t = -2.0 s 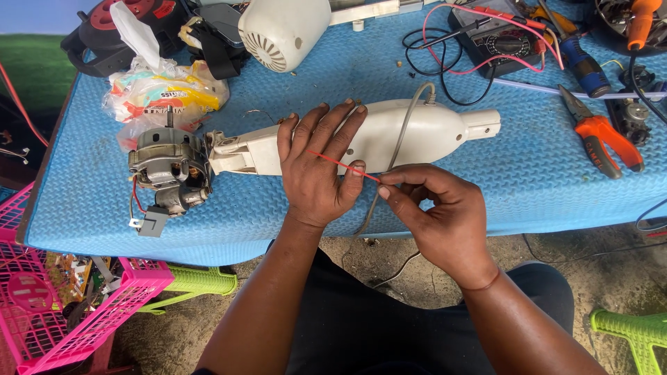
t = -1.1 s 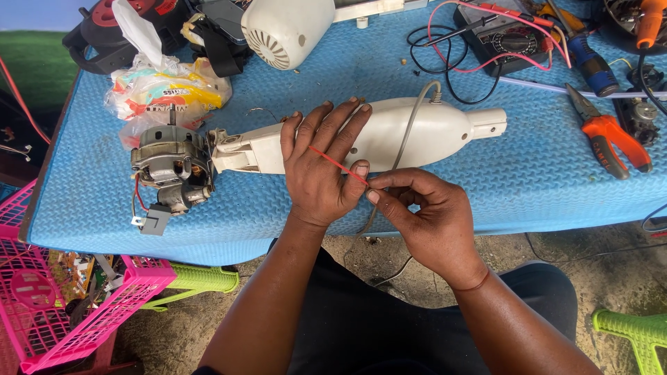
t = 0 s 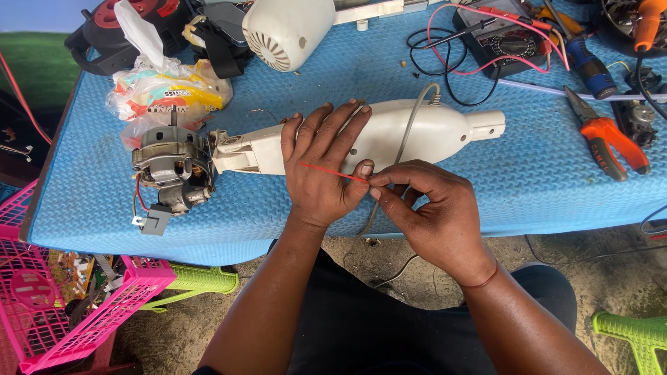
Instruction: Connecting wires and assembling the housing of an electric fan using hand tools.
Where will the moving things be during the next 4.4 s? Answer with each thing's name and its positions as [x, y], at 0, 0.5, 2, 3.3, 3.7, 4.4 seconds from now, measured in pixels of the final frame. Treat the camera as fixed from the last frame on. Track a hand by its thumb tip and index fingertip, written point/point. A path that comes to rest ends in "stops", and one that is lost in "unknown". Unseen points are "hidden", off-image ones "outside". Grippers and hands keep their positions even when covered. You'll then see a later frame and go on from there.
short red wire: [335, 173] [334, 183] [540, 143] stops
left hand: [373, 161]/[370, 110] [371, 159]/[369, 109] [385, 148]/[371, 115] [378, 145]/[366, 116] stops
right hand: [377, 188]/[371, 177] [379, 199]/[376, 186] outside outside/[580, 1] [546, 9]/[573, 13] [589, 10]/outside

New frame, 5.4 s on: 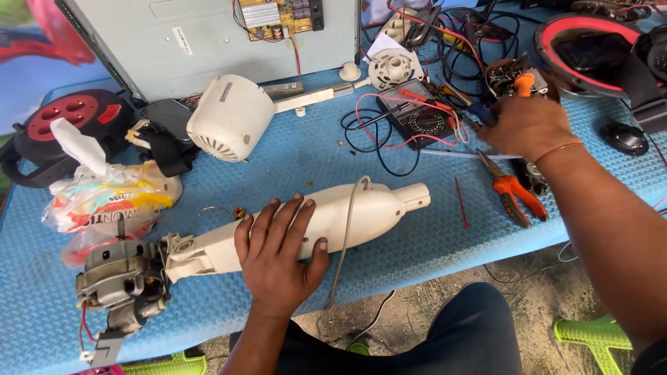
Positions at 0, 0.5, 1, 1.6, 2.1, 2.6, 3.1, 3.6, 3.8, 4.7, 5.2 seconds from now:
blue-handled screwdriver: [477, 108] [472, 170] [463, 265] [348, 289] [310, 305] [333, 268] [328, 272] [319, 282] [337, 264] [330, 257] [336, 252]
left hand: [322, 237]/[313, 206] [324, 251]/[301, 208] [323, 249]/[280, 201] [323, 250]/[278, 197] [321, 249]/[278, 194] [308, 236]/[281, 195] [305, 237]/[282, 199] stops

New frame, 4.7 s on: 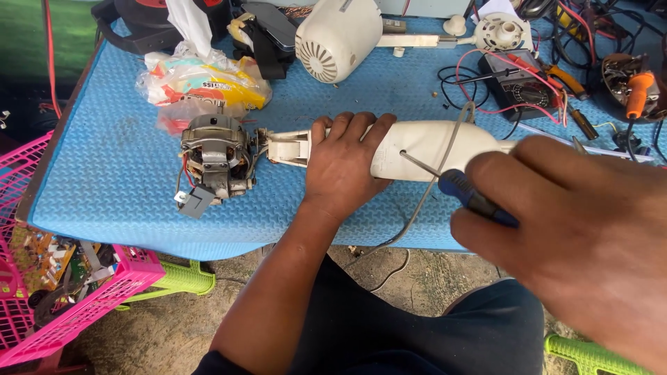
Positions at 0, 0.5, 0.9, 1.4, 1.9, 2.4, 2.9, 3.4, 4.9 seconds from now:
blue-handled screwdriver: [453, 183] [472, 176] [465, 168] [456, 175] [462, 168] [462, 172] [467, 172] [466, 172] [465, 167]
right hand: [512, 227]/[481, 214] [476, 203]/[505, 164] [467, 228]/[517, 117] [517, 224]/[472, 173] [528, 208]/[479, 163] [511, 226]/[464, 182] [484, 236]/[488, 143] [493, 224]/[481, 164] [520, 207]/[471, 153]

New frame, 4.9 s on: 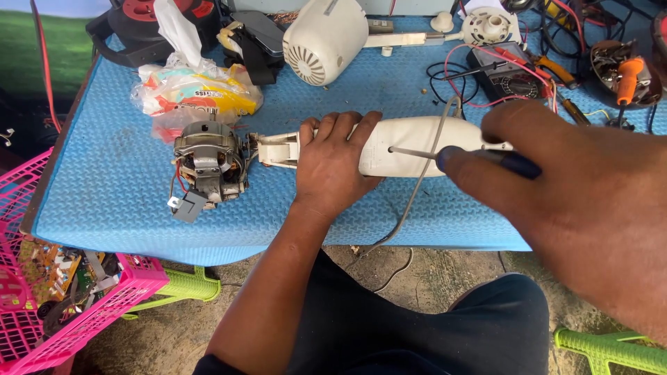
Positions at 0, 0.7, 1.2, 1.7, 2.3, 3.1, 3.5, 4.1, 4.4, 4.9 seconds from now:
white fan housing with motor: [374, 147] [375, 146] [376, 146] [385, 148] [384, 153] [378, 126] [362, 124] [370, 135] [372, 137] [374, 141]
blue-handled screwdriver: [448, 158] [458, 163] [479, 169] [625, 210] [623, 218] [613, 226] [587, 225] [533, 184] [479, 149] [454, 154]
left hand: [380, 173]/[375, 115] [381, 173]/[377, 116] [382, 171]/[377, 116] [389, 184]/[388, 117] [359, 194]/[362, 117] [352, 166]/[335, 108] [342, 163]/[331, 105] [340, 164]/[346, 114] [339, 165]/[348, 117] [342, 150]/[355, 117]
right hand: [505, 194]/[452, 144] [506, 200]/[470, 172] [496, 196]/[522, 169] [652, 250]/outside outside/[642, 237] [654, 260]/[635, 244] [630, 261]/[618, 240] [561, 220]/[570, 199] [503, 184]/[513, 161] [479, 182]/[486, 164]

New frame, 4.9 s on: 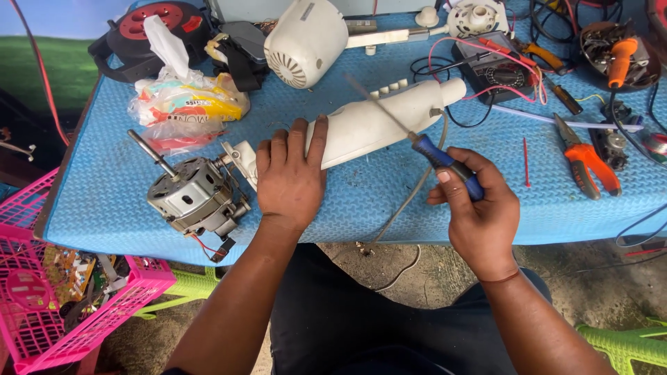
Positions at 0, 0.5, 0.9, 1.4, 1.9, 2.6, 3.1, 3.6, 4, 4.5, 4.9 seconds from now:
white fan housing with motor: [341, 135] [331, 124] [341, 114] [349, 136] [357, 137] [368, 133] [376, 137] [373, 137] stops
blue-handled screwdriver: [423, 145] [499, 148] [591, 199] [605, 224] [559, 222] [549, 202] [560, 182] [562, 160] [556, 159] [550, 159] [540, 156]
left hand: [317, 146]/[324, 114] [322, 158]/[312, 106] [317, 158]/[301, 97] [326, 175]/[318, 112] [414, 115]/[415, 61] [437, 130]/[422, 75] [446, 132]/[426, 85] stops
right hand: [449, 171]/[455, 152] [533, 183]/[530, 165] [632, 238]/[624, 219] [652, 264]/[644, 245] [577, 262]/[596, 240] [556, 240]/[579, 219] [564, 216]/[583, 192] [566, 202]/[573, 169] [558, 199]/[571, 161] [556, 188]/[569, 169] [541, 185]/[553, 177]

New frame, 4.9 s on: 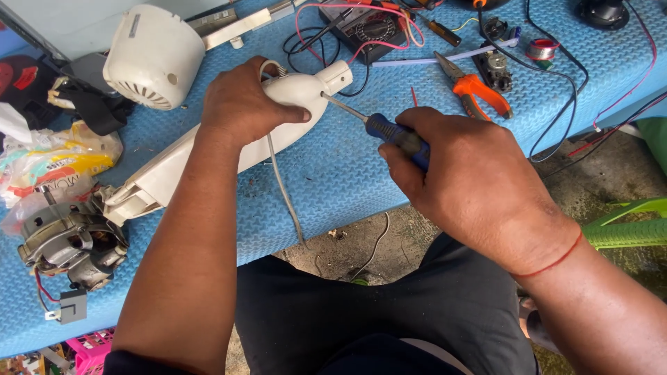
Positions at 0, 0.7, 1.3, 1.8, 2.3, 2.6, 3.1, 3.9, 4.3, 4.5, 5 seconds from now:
white fan housing with motor: [244, 149] [233, 147] [224, 150] [227, 147] stops
blue-handled screwdriver: [377, 126] [371, 128] [357, 132] [370, 132] [361, 129] [380, 123] [368, 130] [369, 122] [369, 132] [373, 122] [377, 119]
left hand: [310, 120]/[278, 76] [307, 120]/[278, 79] [309, 115]/[284, 62] [329, 117]/[309, 82] [326, 116]/[308, 83] [329, 113]/[316, 77] [324, 106]/[331, 94] stops
right hand: [386, 157]/[400, 142] [383, 154]/[403, 125] [374, 168]/[363, 125] [383, 142]/[386, 118] [403, 168]/[364, 128] [401, 150]/[414, 132] [390, 161]/[387, 126] [391, 155]/[402, 103] [408, 165]/[385, 120] [392, 151]/[402, 105] [408, 153]/[398, 93]

